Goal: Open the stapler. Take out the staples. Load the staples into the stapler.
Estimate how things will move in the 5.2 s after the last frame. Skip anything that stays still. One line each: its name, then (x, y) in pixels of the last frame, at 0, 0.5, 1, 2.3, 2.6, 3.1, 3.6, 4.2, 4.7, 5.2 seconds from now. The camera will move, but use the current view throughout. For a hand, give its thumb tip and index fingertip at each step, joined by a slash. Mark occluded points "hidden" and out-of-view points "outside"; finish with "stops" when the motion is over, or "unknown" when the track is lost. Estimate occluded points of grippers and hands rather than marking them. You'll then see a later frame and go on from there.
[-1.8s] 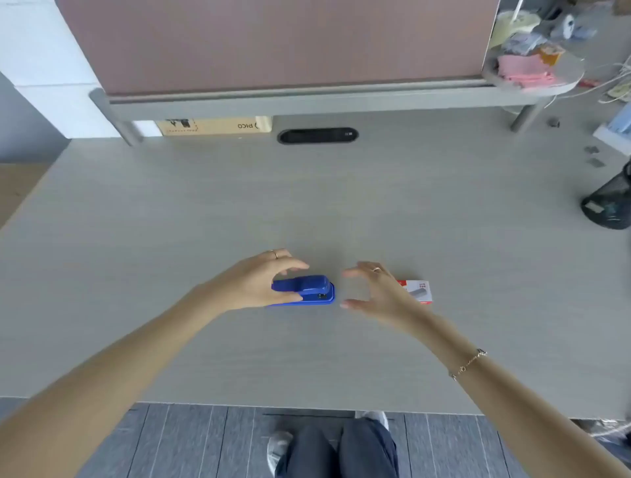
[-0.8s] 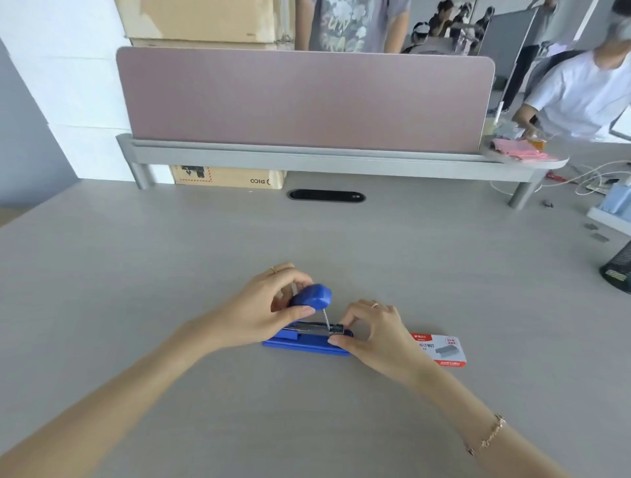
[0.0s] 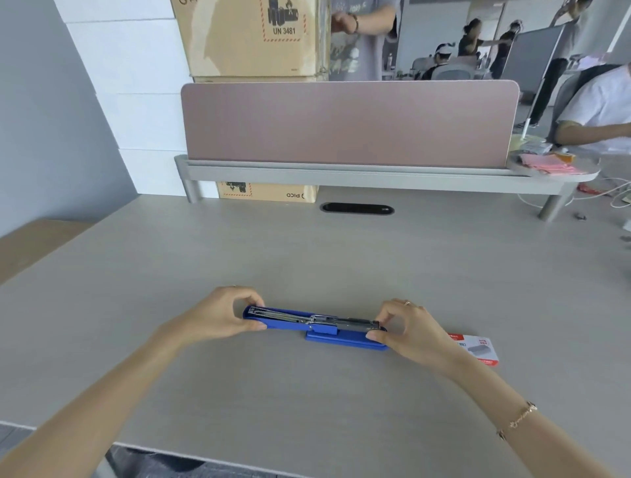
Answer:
blue stapler: (317, 326) (349, 338) stops
red and white staple box: (474, 349) (474, 349) (473, 348) (482, 351) (487, 354) (501, 353) (511, 356) (525, 378) stops
strip of metal staples: hidden hidden hidden hidden hidden hidden (429, 339) (403, 318) (374, 316) (369, 321)
left hand: (262, 326)/(262, 314) (337, 301)/(337, 274) (458, 357)/(445, 331) (430, 354)/(416, 335) (430, 359)/(423, 329) (430, 351)/(421, 329) (431, 339)/(419, 333) (407, 301)/(396, 309) (377, 304)/(368, 313) (368, 327)/(364, 320)
right hand: (368, 333)/(382, 332) (426, 310)/(422, 287) (482, 364)/(484, 344) (489, 367)/(483, 349) (484, 369)/(484, 343) (464, 360)/(461, 333) (465, 361)/(462, 337) (410, 326)/(416, 311) (378, 317)/(383, 314) (377, 316)/(376, 314)

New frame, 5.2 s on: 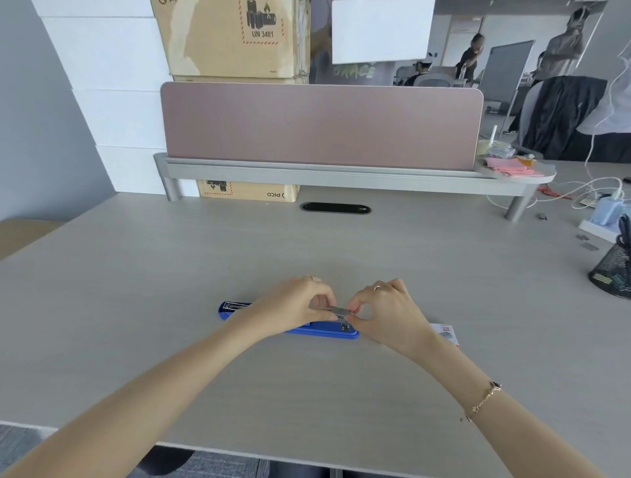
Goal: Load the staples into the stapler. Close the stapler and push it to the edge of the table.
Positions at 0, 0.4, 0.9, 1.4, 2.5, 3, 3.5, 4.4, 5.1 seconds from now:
blue stapler: (306, 326) (306, 326) (306, 326) (309, 321) (318, 321) (334, 319) (328, 320) (322, 320) (317, 329)
left hand: (338, 316)/(335, 310) (337, 317)/(334, 311) (335, 316)/(334, 307) (278, 322)/(282, 297) (312, 286)/(319, 265) (335, 315)/(347, 296) (313, 316)/(318, 295) (307, 318)/(313, 310) (295, 326)/(302, 313)
right hand: (347, 306)/(347, 305) (346, 307)/(346, 304) (344, 310)/(348, 307) (352, 318)/(353, 306) (352, 329)/(354, 320) (352, 331)/(352, 321) (348, 322)/(350, 305) (344, 315)/(351, 315) (341, 343)/(350, 329)

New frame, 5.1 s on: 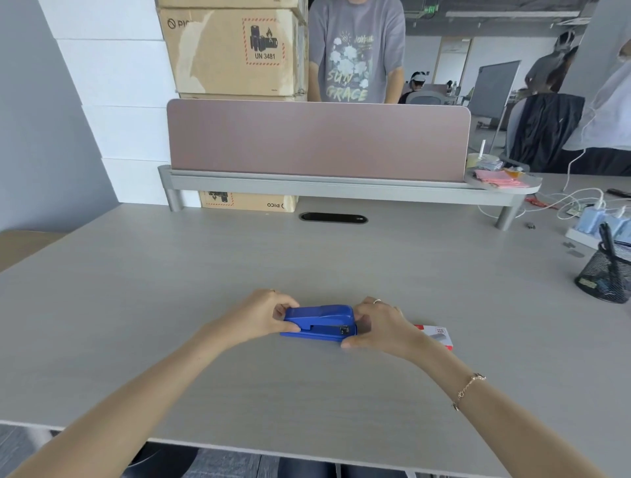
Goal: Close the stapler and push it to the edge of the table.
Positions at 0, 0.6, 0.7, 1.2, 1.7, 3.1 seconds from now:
blue stapler: (319, 323) (321, 315) (325, 306) (346, 248) (350, 222) (353, 220)
left hand: (295, 329)/(302, 317) (300, 317)/(304, 311) (304, 307)/(308, 302) (329, 250)/(331, 245) (337, 225)/(336, 222) (339, 227)/(339, 218)
right hand: (341, 345)/(349, 331) (344, 329)/(355, 319) (347, 318)/(354, 309) (366, 258)/(366, 251) (366, 231)/(369, 228) (366, 229)/(372, 225)

